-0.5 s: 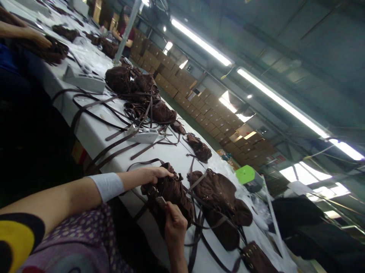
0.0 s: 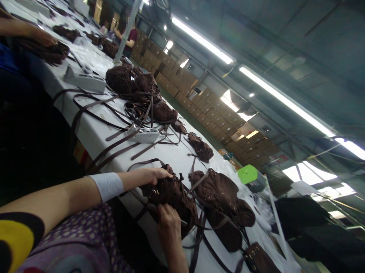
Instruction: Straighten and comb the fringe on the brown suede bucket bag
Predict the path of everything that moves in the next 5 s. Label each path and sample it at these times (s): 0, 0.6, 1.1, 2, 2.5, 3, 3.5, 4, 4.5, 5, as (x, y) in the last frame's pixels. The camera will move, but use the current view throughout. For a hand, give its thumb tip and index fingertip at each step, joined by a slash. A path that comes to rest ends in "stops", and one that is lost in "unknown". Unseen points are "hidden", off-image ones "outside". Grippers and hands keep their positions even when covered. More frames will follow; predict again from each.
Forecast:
brown suede fringed bucket bag: (172, 201) (176, 206) (178, 175) (183, 210) (180, 211) (177, 191) (184, 216) (182, 212) (175, 182) (182, 209)
small pale gray comb: (154, 208) (141, 228) (145, 230) (154, 232) (155, 243) (176, 245) (183, 214) (142, 253) (156, 252) (180, 216)
left hand: (178, 177)/(173, 181) (184, 181)/(180, 182) (186, 168)/(185, 168) (193, 178)/(189, 183) (185, 180)/(183, 186) (190, 180)/(186, 179) (205, 194)/(198, 200) (190, 179)/(185, 186) (183, 166)/(180, 171) (196, 187)/(192, 187)
right hand: (164, 214)/(156, 210) (150, 233)/(142, 233) unknown

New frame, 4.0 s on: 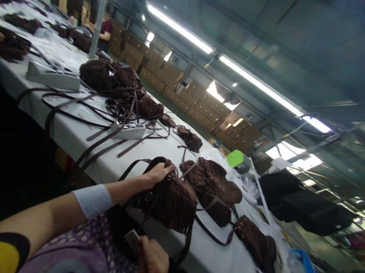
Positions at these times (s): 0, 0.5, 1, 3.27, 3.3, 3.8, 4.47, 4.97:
brown suede fringed bucket bag: (171, 197) (163, 171) (169, 193) (162, 185) (162, 185) (162, 183) (158, 187) (150, 192)
small pale gray comb: (134, 240) (148, 237) (169, 201) (207, 219) (207, 217) (163, 212) (149, 211) (138, 228)
left hand: (176, 166)/(173, 174) (170, 155)/(167, 161) (181, 171)/(177, 172) (164, 164)/(155, 164) (164, 164)/(155, 164) (170, 159)/(165, 158) (168, 165)/(164, 157) (169, 189)/(168, 182)
right hand: (140, 248)/(134, 239) (150, 248)/(145, 236) (178, 209)/(170, 200) (213, 231)/(213, 217) (214, 229)/(214, 215) (168, 223)/(160, 220) (155, 223)/(149, 217) (142, 240)/(137, 231)

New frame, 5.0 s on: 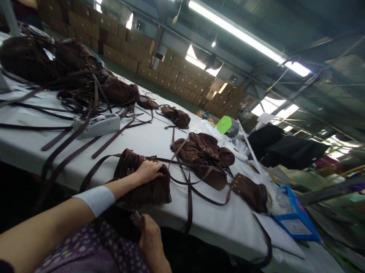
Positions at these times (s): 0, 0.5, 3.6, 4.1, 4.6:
brown suede fringed bucket bag: (143, 182) (142, 187) hidden (105, 235) (122, 186)
small pale gray comb: (137, 221) (164, 245) outside (157, 213) (157, 257)
right hand: (144, 229)/(137, 223) (178, 244)/(177, 233) outside (173, 219)/(161, 204) (164, 249)/(155, 245)

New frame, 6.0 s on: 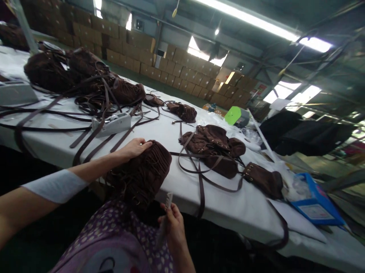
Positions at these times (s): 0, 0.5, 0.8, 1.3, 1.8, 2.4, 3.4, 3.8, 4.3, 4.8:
brown suede fringed bucket bag: (143, 174) (139, 184) (125, 213) (133, 233) (135, 241) (135, 242) (130, 230) (136, 237) (129, 232) (131, 238)
small pale gray comb: (165, 216) (152, 204) (157, 207) (166, 213) (165, 205) (159, 216) (142, 210) (168, 202) (141, 218) (180, 221)
left hand: (154, 142)/(148, 148) (135, 172)/(134, 171) (135, 185)/(134, 187) (136, 209)/(136, 211) (137, 224)/(134, 233) (146, 223)/(143, 229) (136, 222)/(133, 231) (131, 234)/(123, 248) (132, 217)/(131, 219) (126, 233)/(120, 241)
right hand: (169, 203)/(168, 202) (155, 199)/(153, 197) (151, 207)/(149, 207) (166, 218)/(165, 209) (164, 219)/(164, 211) (164, 216)/(167, 199) (146, 233)/(146, 209) (173, 222)/(172, 206) (151, 243)/(150, 217) (181, 238)/(180, 222)

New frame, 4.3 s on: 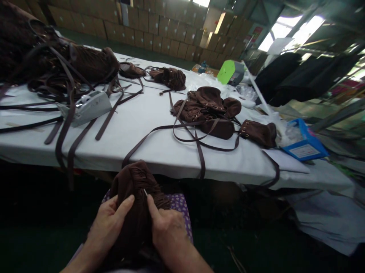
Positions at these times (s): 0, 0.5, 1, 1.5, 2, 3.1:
small pale gray comb: (146, 194) (186, 186) (148, 200) (155, 197) (189, 183) (156, 179)
left hand: (135, 196)/(136, 197) (132, 211)/(130, 218) (124, 193)/(125, 189) (127, 191)/(130, 192) (116, 189)/(120, 193) (130, 193)/(126, 209)
right hand: (161, 211)/(155, 190) (189, 199)/(186, 187) (160, 222)/(154, 200) (162, 207)/(160, 186) (188, 190)/(187, 178) (160, 178)/(163, 162)

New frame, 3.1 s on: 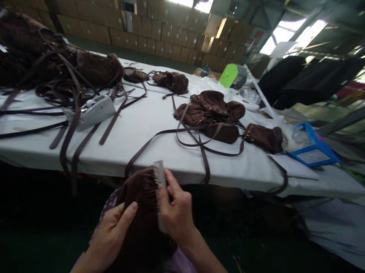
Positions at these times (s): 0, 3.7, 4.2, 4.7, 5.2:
brown suede fringed bucket bag: (143, 216) (47, 48) stops
small pale gray comb: (161, 188) hidden hidden (224, 156) (210, 136)

